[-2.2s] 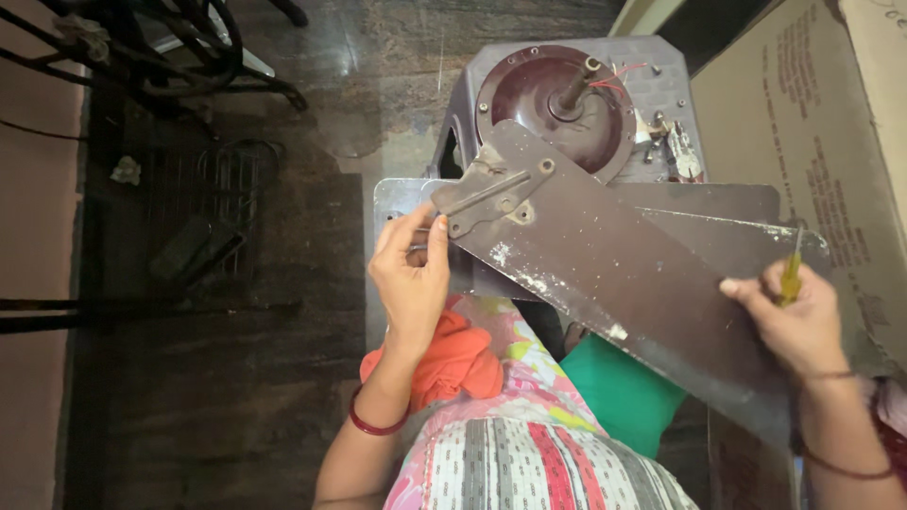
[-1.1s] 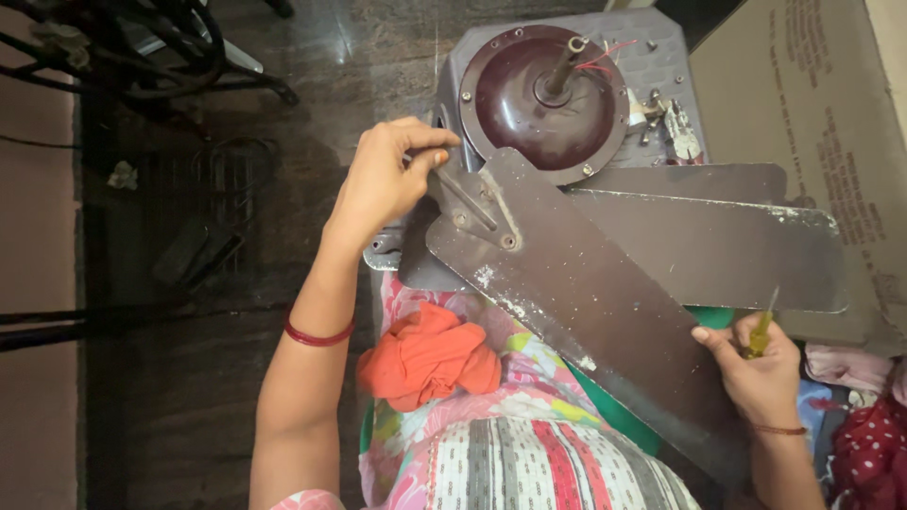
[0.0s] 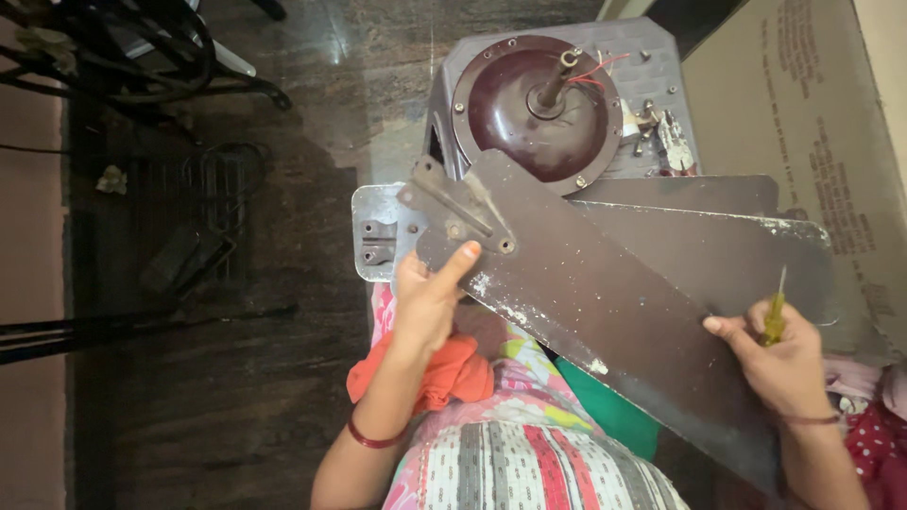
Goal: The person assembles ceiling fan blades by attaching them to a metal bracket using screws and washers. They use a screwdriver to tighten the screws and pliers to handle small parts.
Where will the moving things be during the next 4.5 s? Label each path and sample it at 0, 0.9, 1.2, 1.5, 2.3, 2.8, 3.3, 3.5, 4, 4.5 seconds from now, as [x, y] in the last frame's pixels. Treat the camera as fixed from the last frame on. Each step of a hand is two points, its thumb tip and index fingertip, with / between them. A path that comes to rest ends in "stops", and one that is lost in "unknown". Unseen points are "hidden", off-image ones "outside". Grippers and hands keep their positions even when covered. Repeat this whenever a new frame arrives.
brown fan blade with chipped paint: [612, 309] [627, 298] [626, 307] [626, 301] [599, 325] [606, 311] [600, 306] stops
ribbed metal blade bracket: [455, 207] [418, 243] [416, 247] [414, 251] [436, 226] [454, 206] stops
yellow screwdriver: [775, 315] [665, 225] [682, 217] stops
small metal screw: [645, 55] [645, 55] [645, 55] [645, 55] [580, 182] hidden hidden hidden hidden [514, 253]
left hand: [473, 251]/[462, 224] [452, 266]/[432, 243] [450, 272]/[430, 249] [447, 274]/[427, 253] [464, 265]/[443, 230] [478, 249]/[465, 222] stops
right hand: [717, 323]/[754, 334] [668, 241]/[674, 217] [687, 169]/[691, 154] [667, 63]/[672, 41] [602, 185]/[590, 170] [542, 248]/[523, 228] [544, 251]/[522, 231] [545, 250]/[522, 230] [550, 254]/[524, 233] [552, 252]/[525, 231]

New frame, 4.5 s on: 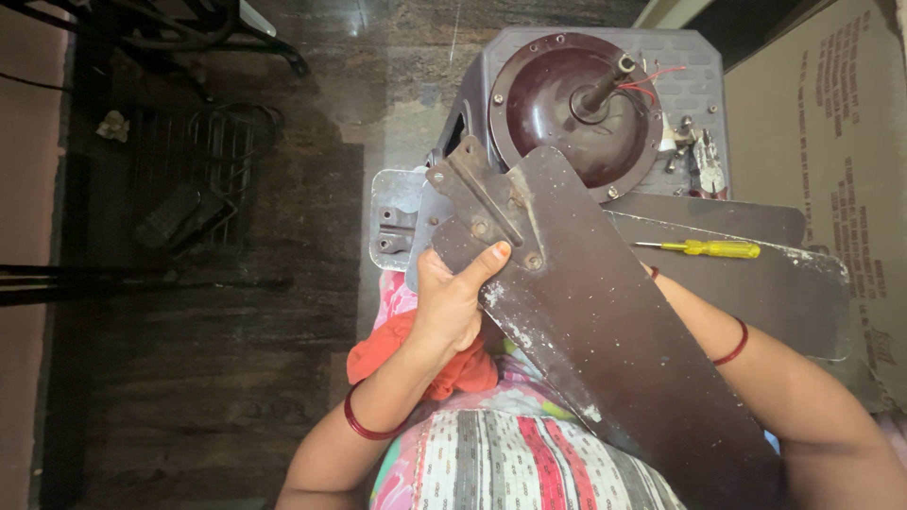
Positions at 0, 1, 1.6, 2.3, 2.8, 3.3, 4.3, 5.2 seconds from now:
brown fan blade with chipped paint: [614, 331] [578, 338] [601, 346] [628, 321] [634, 313] [635, 306] [621, 297] [618, 299]
ribbed metal blade bracket: [485, 203] [470, 203] [482, 206] [474, 189] [476, 184] [481, 179] [484, 175] [484, 169]
small metal screw: [533, 261] [509, 260] [521, 263] [516, 236] [519, 229] [524, 227] hidden hidden
small metal washer: hidden hidden hidden hidden hidden [656, 90] [602, 187] [531, 224]
left hand: [503, 249]/[497, 224] [484, 246]/[482, 224] [506, 253]/[493, 221] [500, 229]/[488, 205] [504, 222]/[492, 201] [510, 218]/[496, 197] [509, 208]/[494, 187] [511, 208]/[504, 194]
right hand: [574, 267]/[547, 240] [576, 228]/[550, 210] [579, 230]/[544, 228] [667, 132]/[661, 118] [667, 96]/[664, 74] [660, 98]/[659, 87] [626, 187]/[620, 178] [539, 232]/[539, 220]

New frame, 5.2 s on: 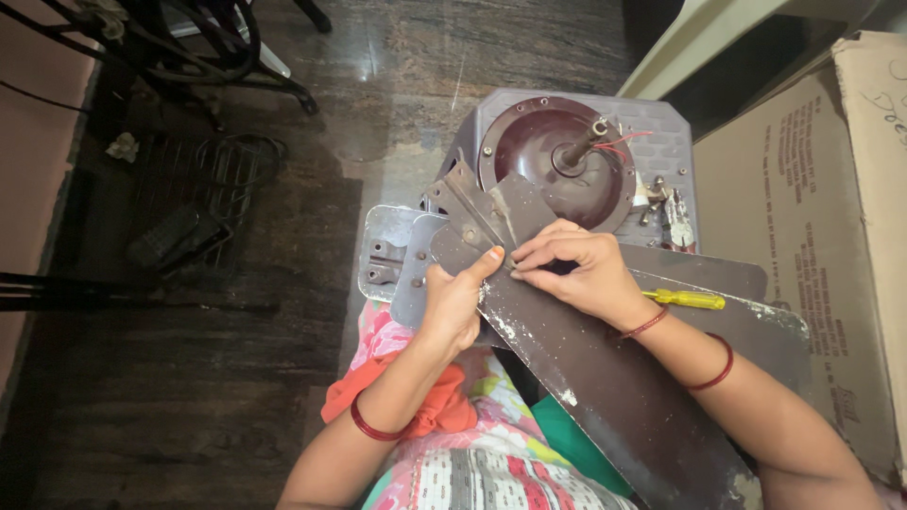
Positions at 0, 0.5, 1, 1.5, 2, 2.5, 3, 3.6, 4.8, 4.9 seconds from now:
small metal nut: [682, 171] [682, 171] [682, 171] [688, 173] [693, 175] [643, 205] [567, 250] [520, 252] stops
right hand: [521, 276]/[521, 265] [525, 264]/[522, 252] [528, 264]/[521, 246] [591, 234]/[594, 217] [698, 179]/[699, 164] [699, 162]/[699, 154] [576, 263]/[571, 244] [530, 265]/[526, 249] [529, 278]/[526, 248] [530, 274]/[528, 252]

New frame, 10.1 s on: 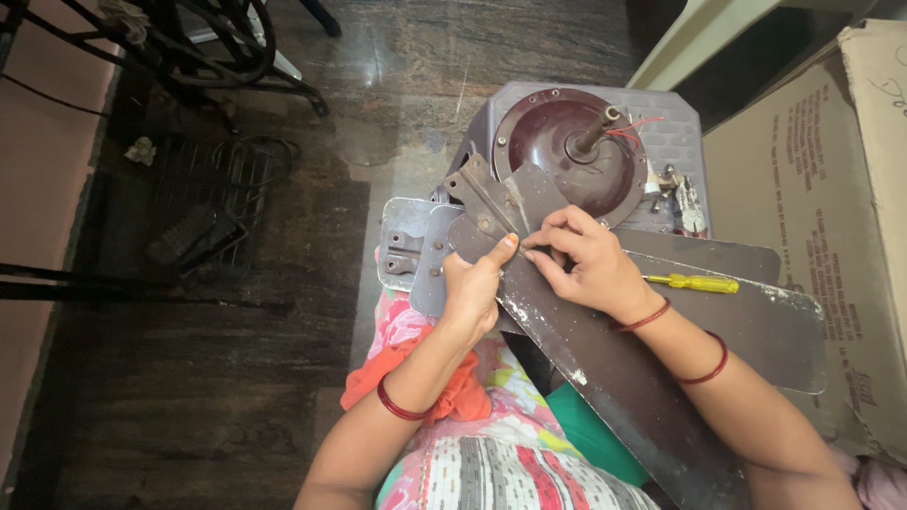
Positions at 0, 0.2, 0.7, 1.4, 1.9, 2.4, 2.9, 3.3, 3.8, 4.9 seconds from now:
brown fan blade with chipped paint: [602, 336] [602, 336] [594, 342] [595, 346] [601, 325] [587, 343] [600, 328] [589, 340] [591, 335] [576, 337]
right hand: [534, 258]/[529, 243] [533, 257]/[530, 242] [528, 253]/[529, 237] [533, 254]/[530, 243] [522, 252]/[534, 253] [549, 242]/[553, 239] [575, 253]/[577, 239] [528, 251]/[525, 236] [537, 186]/[536, 174] [496, 147]/[506, 145]

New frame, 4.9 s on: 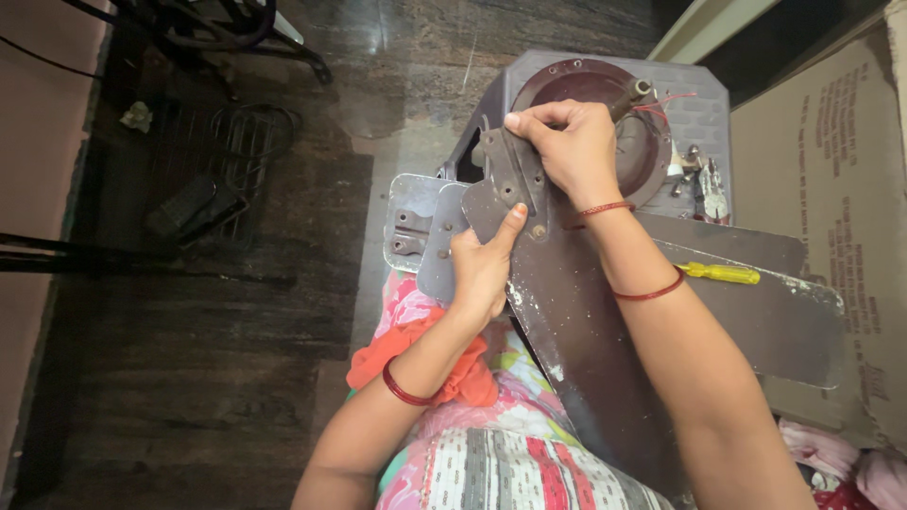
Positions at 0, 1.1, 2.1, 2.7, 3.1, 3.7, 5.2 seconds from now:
white cylindrical capacitor with wires: [675, 163] [675, 163] [675, 163] hidden hidden [674, 180] [669, 220]
right hand: [512, 119]/[522, 117] [561, 178]/[569, 162] [563, 237]/[576, 222] [644, 227]/[676, 147] [620, 227]/[671, 129] [671, 202]/[704, 188] [671, 156]/[686, 148]

